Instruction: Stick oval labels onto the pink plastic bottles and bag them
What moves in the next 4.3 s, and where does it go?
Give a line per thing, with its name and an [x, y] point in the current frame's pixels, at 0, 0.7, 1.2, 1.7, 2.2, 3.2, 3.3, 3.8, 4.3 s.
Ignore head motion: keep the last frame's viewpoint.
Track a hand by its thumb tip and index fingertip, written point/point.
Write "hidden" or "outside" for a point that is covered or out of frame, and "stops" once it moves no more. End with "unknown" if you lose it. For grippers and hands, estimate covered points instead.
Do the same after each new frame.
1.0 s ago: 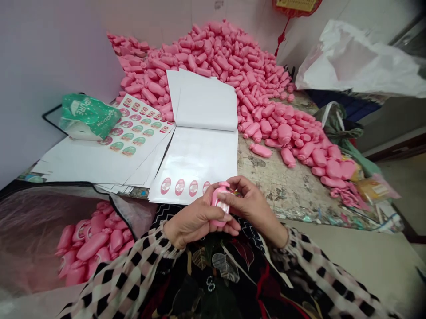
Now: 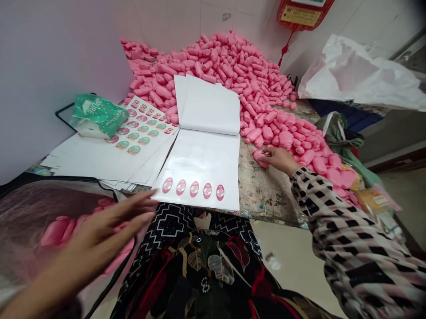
pink plastic bottle: [260, 159] [202, 193] [215, 213] [218, 215] [213, 212] [201, 207] stops
pink oval label: [220, 192] [220, 192] [220, 192] [220, 192] [220, 192] [221, 194] [211, 201] [205, 204] [206, 204]
small metal blade: hidden [234, 184] [228, 187] [228, 190] hidden hidden hidden hidden hidden
left hand: [147, 218]/[152, 192] [216, 198]/[212, 192] [215, 220]/[224, 203] [214, 219]/[226, 201] [215, 217]/[229, 197] [198, 184]/[213, 191] [197, 182]/[212, 187] [195, 182]/[213, 186] [218, 206]/[213, 193]
right hand: [260, 158]/[261, 154] [237, 185]/[232, 185] [231, 187]/[231, 189] [230, 191]/[228, 193] [225, 190]/[228, 194] [227, 192]/[233, 195] [220, 199]/[225, 202] [212, 202]/[216, 206] [219, 205]/[218, 208]

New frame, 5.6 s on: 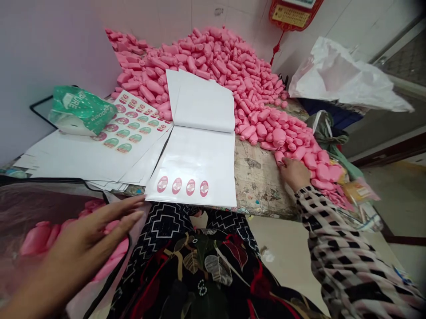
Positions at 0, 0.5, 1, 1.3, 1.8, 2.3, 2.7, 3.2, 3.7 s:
pink plastic bottle: [280, 159] [207, 215] [194, 203] [199, 214] [201, 214] [197, 211] [193, 207] [188, 202] [189, 202]
pink oval label: [204, 188] [204, 188] [204, 188] [204, 188] [204, 188] [204, 189] [212, 182] [192, 201] [192, 202]
left hand: [147, 220]/[151, 206] [194, 197]/[216, 216] [197, 209]/[201, 198] [198, 215]/[208, 198] [197, 219]/[211, 198] [194, 218]/[213, 194] [194, 223]/[210, 199] [182, 178]/[199, 182] [178, 178]/[200, 183]
right hand: [282, 162]/[283, 161] [234, 207]/[215, 197] [217, 185]/[216, 185] [214, 185]/[215, 187] [213, 189]/[213, 191] [208, 186]/[213, 190] [217, 180]/[222, 184] [198, 201]/[205, 204] [197, 203]/[203, 205]

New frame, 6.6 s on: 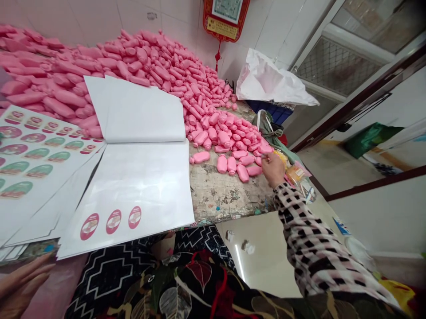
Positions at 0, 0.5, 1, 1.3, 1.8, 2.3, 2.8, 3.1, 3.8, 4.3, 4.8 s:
pink plastic bottle: hidden hidden [230, 197] [229, 198] [139, 259] [116, 242] [136, 252] [138, 251] [137, 252] [118, 257] [91, 265]
pink oval label: [134, 217] [134, 217] [134, 217] [134, 217] [134, 217] [134, 217] [134, 217] [134, 217] [128, 222] [141, 212] [114, 246]
right hand: [263, 159]/[262, 155] [264, 160]/[265, 159] [233, 165]/[232, 156] [227, 196]/[231, 187] [140, 259]/[138, 233] [146, 210]/[150, 209] [146, 211]/[150, 213] [144, 214]/[147, 217] [128, 219]/[138, 221] [144, 208]/[153, 208] [114, 243]/[131, 238]

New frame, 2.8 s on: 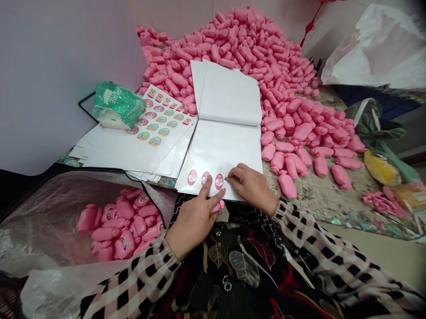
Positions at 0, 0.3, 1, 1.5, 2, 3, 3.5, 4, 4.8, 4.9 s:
pink plastic bottle: [218, 206] [219, 206] [220, 206] [214, 203] [206, 200] [213, 199] [195, 209] hidden hidden hidden
pink plastic bottle: [288, 185] [288, 185] [288, 185] [288, 185] [288, 185] [288, 185] [288, 185] [287, 186] [202, 202] [205, 203]
pink oval label: [219, 182] [219, 182] [219, 182] [225, 177] [220, 195] [215, 198] [196, 207] hidden hidden hidden
small metal blade: [227, 178] hidden hidden hidden hidden hidden hidden hidden [216, 176] [215, 175]
left hand: [216, 210]/[225, 191] [216, 208]/[226, 190] [216, 209]/[229, 187] [213, 209]/[226, 190] [200, 178]/[216, 181] [229, 201]/[222, 183] [210, 208]/[208, 192] [165, 212]/[168, 192] [207, 205]/[210, 187] [210, 206]/[211, 186]
right hand: [229, 178]/[230, 180] [228, 180]/[227, 183] [224, 179]/[227, 182] [233, 174]/[236, 177] [228, 191]/[233, 192] [226, 197]/[229, 199] [240, 187]/[244, 186] [286, 183]/[292, 178] [219, 175]/[218, 176] [217, 175]/[217, 176]

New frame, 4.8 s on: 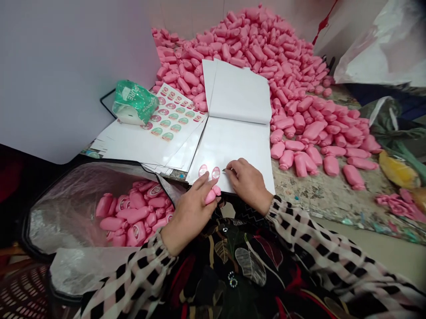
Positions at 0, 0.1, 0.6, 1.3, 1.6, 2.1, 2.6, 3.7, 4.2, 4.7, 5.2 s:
pink plastic bottle: [212, 194] [214, 195] [217, 198] [216, 198] [217, 198] [217, 198] [207, 202] [217, 195] [215, 199] hidden hidden
pink oval label: [216, 173] [216, 173] [216, 173] [216, 173] [216, 173] [218, 163] [228, 176] [219, 193] [215, 200] hidden hidden
left hand: [217, 197]/[220, 180] [219, 198]/[221, 179] [217, 200]/[222, 182] [215, 200]/[222, 182] [216, 200]/[223, 179] [216, 200]/[223, 181] [206, 180]/[218, 180] [233, 196]/[230, 182] [231, 199]/[227, 194] unknown
right hand: [228, 169]/[227, 171] [226, 169]/[226, 171] [225, 173]/[225, 175] [225, 173]/[225, 175] [222, 172]/[224, 177] [222, 160]/[228, 166] [234, 174]/[240, 178] [228, 195]/[232, 197] [235, 191]/[240, 181] [299, 164]/[306, 161] unknown

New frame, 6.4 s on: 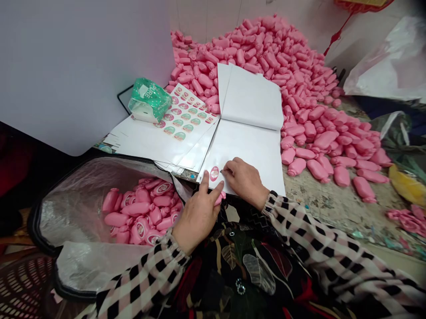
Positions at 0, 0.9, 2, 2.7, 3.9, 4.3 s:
pink plastic bottle: [219, 198] [219, 199] [226, 203] [230, 205] hidden hidden
pink oval label: [214, 174] [214, 173] [227, 201] [227, 203] hidden hidden
small metal blade: [223, 170] hidden hidden hidden [248, 187] [241, 181]
left hand: [218, 203]/[224, 183] [214, 204]/[225, 181] [217, 177]/[235, 185] [221, 178]/[238, 188] [150, 206]/[150, 195] [224, 204]/[227, 187]
right hand: [226, 170]/[226, 173] [219, 168]/[223, 171] [236, 199]/[241, 201] [236, 201]/[239, 203] [252, 187]/[246, 187] [245, 182]/[244, 184]

